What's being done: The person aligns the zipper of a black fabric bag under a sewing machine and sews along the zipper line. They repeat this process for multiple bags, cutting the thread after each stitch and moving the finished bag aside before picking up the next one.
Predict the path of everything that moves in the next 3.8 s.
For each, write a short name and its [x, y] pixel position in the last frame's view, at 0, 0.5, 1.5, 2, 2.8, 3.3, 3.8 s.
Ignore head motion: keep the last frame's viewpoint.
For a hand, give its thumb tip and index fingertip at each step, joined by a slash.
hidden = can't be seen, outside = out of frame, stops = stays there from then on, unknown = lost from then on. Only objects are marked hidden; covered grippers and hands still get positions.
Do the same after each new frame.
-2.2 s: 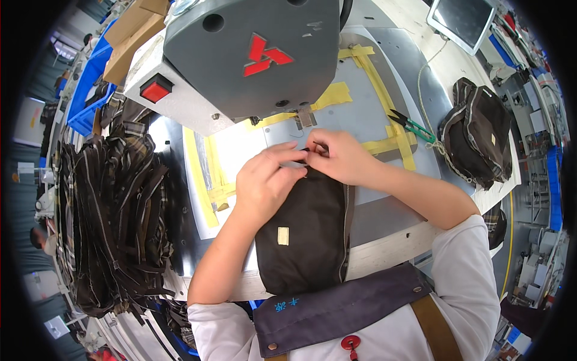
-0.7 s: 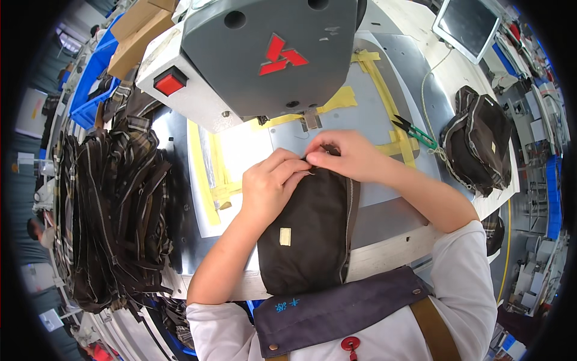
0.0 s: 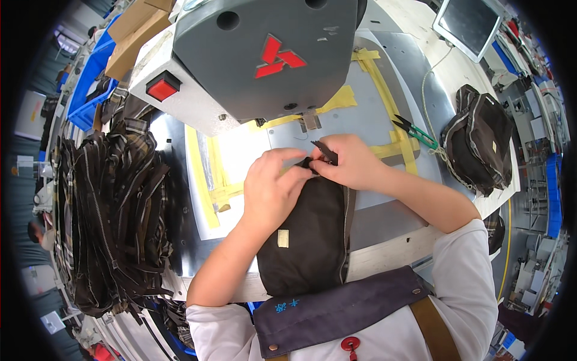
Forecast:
right hand: [314, 165]/[317, 161] [313, 148]/[316, 154] [318, 165]/[317, 162] [316, 167]/[316, 164] [315, 168]/[315, 165] stops

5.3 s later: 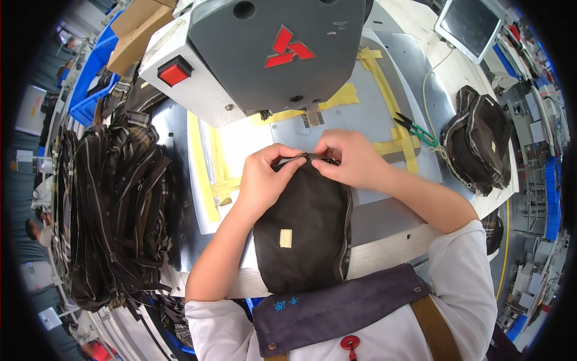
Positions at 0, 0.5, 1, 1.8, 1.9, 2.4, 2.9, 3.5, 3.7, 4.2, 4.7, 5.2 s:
black zippered fabric bag: [304, 228] [303, 227] [306, 223] [319, 203] [319, 203] [319, 194] stops
left hand: [302, 161]/[298, 156] [300, 159]/[295, 156] [299, 154]/[295, 151] [306, 135]/[298, 132] [305, 135]/[296, 132] [301, 127]/[292, 123] [301, 121]/[294, 114] [303, 119]/[297, 111] [302, 117]/[293, 111] [305, 147]/[305, 129] stops
right hand: [314, 166]/[320, 157] [315, 160]/[318, 156] [317, 158]/[324, 151] [325, 129]/[329, 126] [324, 130]/[329, 123] [324, 121]/[322, 113] [325, 127]/[314, 125] [327, 127]/[316, 122] [327, 129]/[315, 123] [325, 130]/[314, 122] [324, 120]/[330, 116] [321, 122]/[322, 113]

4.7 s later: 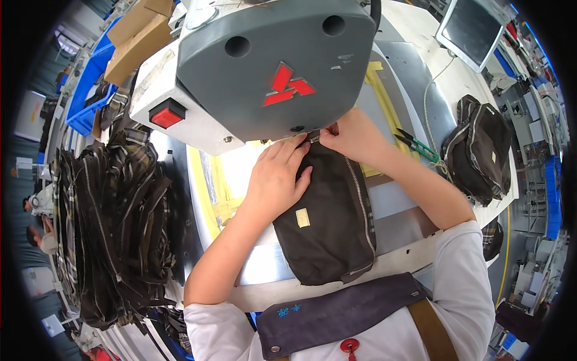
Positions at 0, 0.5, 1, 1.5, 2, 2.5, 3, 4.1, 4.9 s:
left hand: [306, 169]/[307, 146] [304, 168]/[307, 147] [302, 168]/[305, 147] [300, 168]/[304, 148] [300, 168]/[305, 147] [300, 168]/[305, 146] [299, 170]/[301, 147] [299, 159]/[298, 139] [302, 169]/[301, 149]
right hand: [323, 136]/[329, 132] [320, 139]/[321, 128] [322, 136]/[323, 126] [322, 135]/[319, 129] [324, 140]/[319, 136] [332, 153]/[319, 140] [331, 154]/[319, 140] [330, 144]/[319, 134] [333, 153]/[321, 140]

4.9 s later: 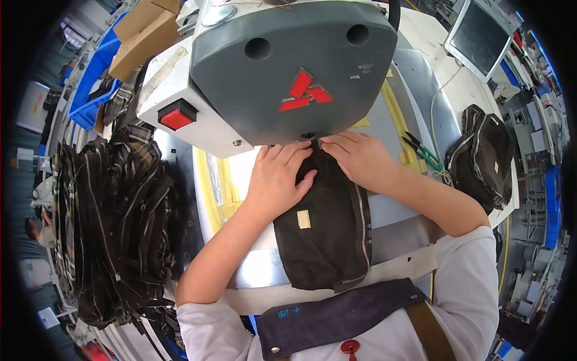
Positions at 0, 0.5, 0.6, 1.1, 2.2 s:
black zippered fabric bag: [323, 217] [322, 214] [322, 217] [320, 208] [310, 252]
left hand: [308, 173]/[308, 153] [307, 169]/[307, 151] [309, 170]/[308, 151] [306, 161]/[304, 143] [310, 190]/[304, 182]
right hand: [339, 158]/[328, 145] [339, 158]/[327, 144] [340, 158]/[328, 144] [338, 151]/[327, 138] [338, 208]/[335, 201]

